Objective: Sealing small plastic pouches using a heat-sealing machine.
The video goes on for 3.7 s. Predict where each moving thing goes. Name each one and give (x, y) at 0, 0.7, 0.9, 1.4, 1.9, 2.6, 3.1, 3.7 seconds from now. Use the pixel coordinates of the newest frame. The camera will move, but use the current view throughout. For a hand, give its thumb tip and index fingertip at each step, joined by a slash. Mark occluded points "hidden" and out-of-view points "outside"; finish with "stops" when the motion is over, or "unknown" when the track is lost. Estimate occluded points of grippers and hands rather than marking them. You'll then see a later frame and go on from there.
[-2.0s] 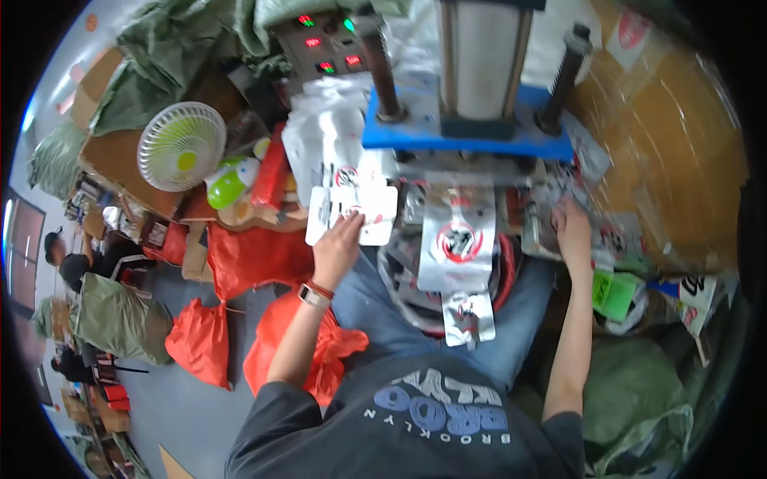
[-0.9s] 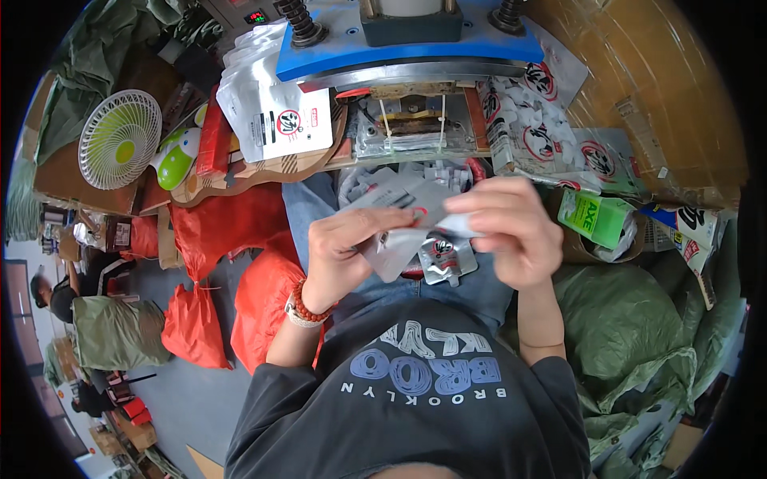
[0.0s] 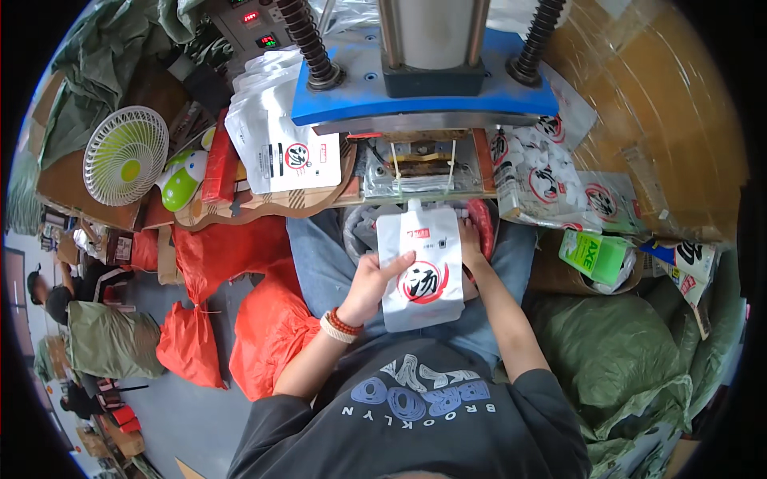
silver printed pouch: (421, 269) (425, 212) (425, 212) (425, 212) hidden hidden hidden hidden
silver printed pouch: (295, 157) (295, 157) (308, 199) (404, 320) (427, 206) (425, 207) hidden hidden
silver printed pouch: hidden hidden (296, 152) (296, 152) (296, 152) (325, 223) (427, 253) (433, 217)
white plastic spout: (415, 206) (418, 188) (420, 182) (423, 168) hidden hidden hidden hidden
white plastic spout: hidden (473, 313) (438, 303) hidden hidden hidden hidden hidden
white plastic spout: hidden hidden hidden hidden hidden (480, 239) (441, 214) hidden
left hand: (411, 257)/(417, 257) (327, 177)/(308, 150) (303, 222)/(303, 204) (394, 323)/(400, 308) (415, 189)/(421, 193) (316, 250)/(329, 229) (412, 256)/(415, 257) (347, 194)/(317, 152)
right hand: (453, 234)/(454, 229) (475, 311)/(470, 297) (442, 314)/(444, 295) (448, 371)/(447, 364) (543, 189)/(556, 177) (496, 257)/(495, 235) (472, 264)/(482, 217) (535, 203)/(538, 193)

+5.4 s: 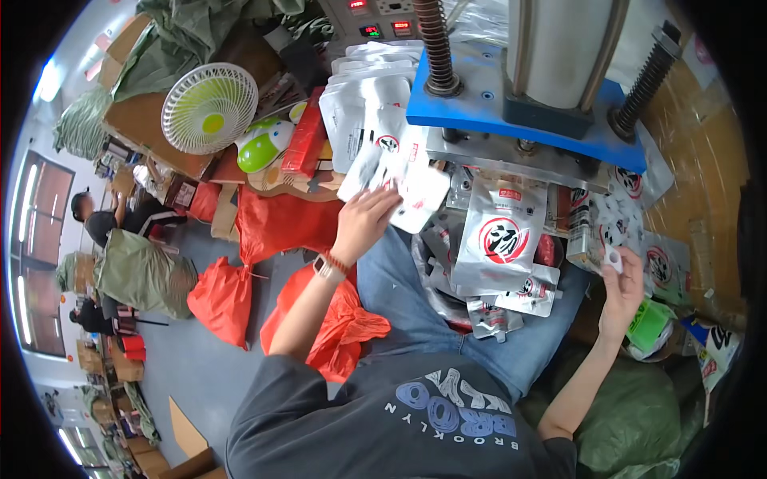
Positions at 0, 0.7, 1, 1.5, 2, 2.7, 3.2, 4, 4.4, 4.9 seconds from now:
silver printed pouch: (393, 188) (530, 283) (510, 231) (438, 271) (438, 271) hidden hidden hidden hidden hidden
silver printed pouch: (387, 139) (387, 139) (387, 139) (393, 181) (445, 241) (501, 267) (501, 233) (501, 233) (501, 233) hidden
silver printed pouch: hidden hidden hidden (391, 144) (391, 144) (391, 144) (391, 144) (430, 240) (460, 288) (504, 231)
white plastic spout: (614, 257) (521, 221) (506, 174) hidden hidden hidden hidden hidden hidden hidden
white plastic spout: hidden hidden hidden hidden (531, 285) (528, 227) (523, 206) (513, 174) (513, 174) hidden
white plastic spout: hidden hidden hidden hidden hidden hidden hidden (611, 261) (512, 330) hidden
left hand: (396, 214)/(394, 188) (480, 270)/(480, 268) (495, 207)/(493, 221) (413, 211)/(405, 187) (441, 265)/(456, 255) (485, 267)/(483, 264) (460, 186)/(451, 180) (412, 259)/(436, 245) (446, 302)/(465, 289) (497, 204)/(501, 207)
right hand: (606, 269)/(615, 251) (529, 287)/(555, 241) (612, 228)/(624, 208) (608, 235)/(610, 216) (551, 292)/(560, 273) (531, 302)/(557, 248) (594, 263)/(598, 256) (600, 275)/(612, 247) (515, 328)/(518, 303) (612, 235)/(622, 218)

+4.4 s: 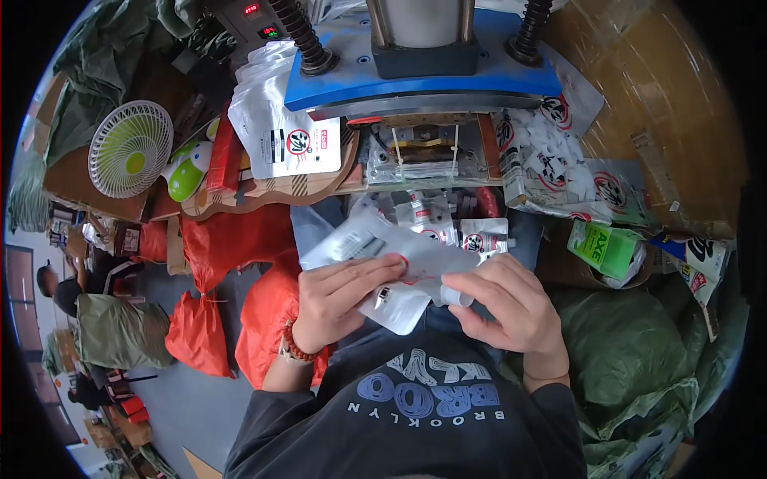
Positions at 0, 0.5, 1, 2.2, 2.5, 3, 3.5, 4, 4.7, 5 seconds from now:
silver printed pouch: (386, 263) (430, 195) (428, 197) hidden hidden hidden hidden hidden hidden hidden
silver printed pouch: (296, 143) (296, 143) (310, 193) (416, 189) (416, 189) (416, 189) hidden hidden hidden hidden
silver printed pouch: hidden hidden (295, 141) (295, 141) (307, 193) (383, 235) (417, 230) (422, 193) stops
silver printed pouch: hidden hidden hidden hidden (294, 140) (294, 140) (294, 140) (294, 140) (294, 192) (348, 246)
white plastic spout: hidden hidden (539, 190) hidden hidden (420, 136) hidden hidden hidden hidden
white plastic spout: hidden hidden hidden hidden (541, 193) (421, 266) (460, 255) (419, 128) hidden hidden
white plastic spout: hidden hidden hidden hidden hidden hidden hidden hidden (579, 193) (425, 280)
left hand: (382, 281)/(397, 263) (415, 169)/(421, 171) (309, 217)/(312, 195) (368, 165)/(344, 137) (314, 212)/(313, 201) (363, 264)/(386, 245) (392, 253)/(419, 237) (411, 167)/(418, 174) (323, 198)/(324, 186) (362, 267)/(375, 246)
right hand: (457, 290)/(449, 264) (547, 169)/(554, 151) (535, 207)/(538, 189) (540, 185)/(542, 168) (540, 199)/(544, 185) (420, 299)/(429, 273) (460, 278)/(466, 263) (546, 167)/(559, 141) (581, 195)/(592, 174) (441, 280)/(433, 271)

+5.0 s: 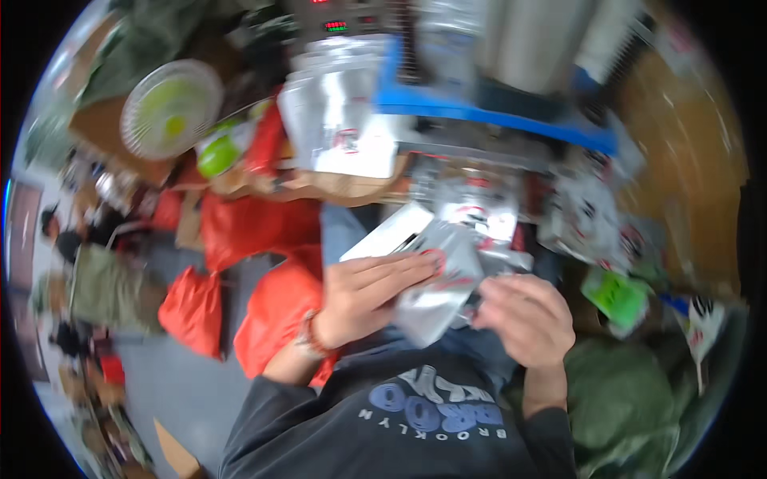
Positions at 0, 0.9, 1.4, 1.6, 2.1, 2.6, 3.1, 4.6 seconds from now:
silver printed pouch: (422, 266) (484, 263) (479, 218) (479, 221) (479, 221) hidden hidden hidden
silver printed pouch: (346, 141) (346, 141) (346, 141) (346, 141) (389, 216) (472, 256) (476, 227) hidden
white plastic spout: (472, 308) (501, 255) hidden hidden hidden hidden hidden hidden
white plastic spout: hidden hidden hidden hidden (506, 268) (485, 193) hidden hidden
left hand: (407, 284)/(427, 266) (460, 280)/(466, 274) (470, 197)/(472, 197) (431, 188)/(419, 177) (385, 240)/(401, 226) (470, 237)/(473, 240) (399, 172)/(379, 136) (392, 162)/(378, 142)
right hand: (484, 310)/(484, 301) (490, 279)/(507, 243) (580, 210)/(584, 194) (581, 233)/(586, 218) (503, 286)/(523, 265) (538, 255)/(562, 216) (570, 257)/(571, 240) (569, 251)/(571, 238)

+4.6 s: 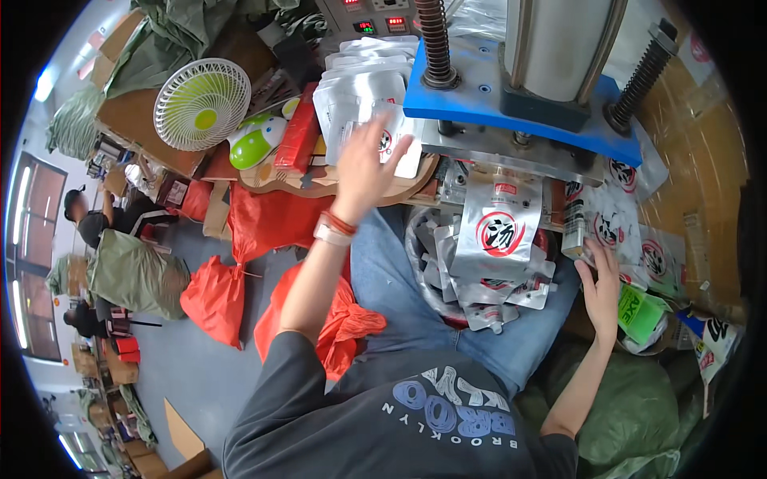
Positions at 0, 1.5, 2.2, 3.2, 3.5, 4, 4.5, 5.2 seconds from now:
silver printed pouch: (379, 141) (323, 179) (419, 203) (500, 221) (500, 221) (500, 221) hidden hidden
silver printed pouch: hidden (379, 140) (379, 140) (379, 140) (379, 186) (472, 275) (505, 250) (498, 262)
white plastic spout: hidden (506, 301) (521, 266) hidden hidden hidden hidden hidden
white plastic spout: hidden hidden hidden (596, 219) (638, 211) (516, 327) (536, 251) (522, 300)
left hand: (415, 161)/(402, 141) (320, 199)/(321, 188) (394, 237)/(418, 217) (452, 183)/(444, 175) (380, 206)/(382, 183) (440, 279)/(463, 267) (493, 268)/(496, 264) (472, 274)/(490, 258)
right hand: (588, 256)/(590, 242) (501, 308)/(508, 294) (506, 282)/(531, 259) (597, 231)/(603, 214) (632, 220)/(633, 206) (480, 339)/(508, 305) (524, 254)/(531, 242) (501, 327)/(528, 295)

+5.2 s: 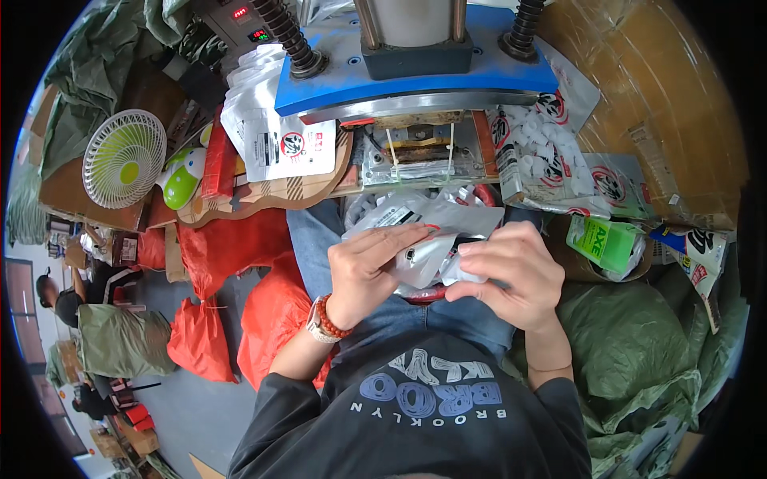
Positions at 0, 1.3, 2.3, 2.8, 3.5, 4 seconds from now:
silver printed pouch: (422, 236) (428, 192) (423, 193) hidden hidden hidden
silver printed pouch: (290, 145) (290, 145) (386, 268) (420, 187) (420, 196) hidden
silver printed pouch: hidden hidden (287, 138) (287, 138) (305, 186) (413, 251)
white plastic spout: (463, 268) (421, 129) hidden hidden hidden hidden
white plastic spout: hidden hidden (438, 326) (420, 129) hidden hidden
white plastic spout: hidden hidden hidden hidden (543, 219) (442, 245)
left hand: (411, 251)/(424, 231) (420, 178)/(427, 176) (381, 285)/(389, 265) (413, 166)/(421, 171) (311, 217)/(313, 200) (406, 258)/(410, 250)
right hand: (450, 301)/(466, 262) (535, 166)/(538, 154) (431, 317)/(429, 303) (551, 165)/(553, 151) (529, 227)/(542, 203) (446, 278)/(450, 236)

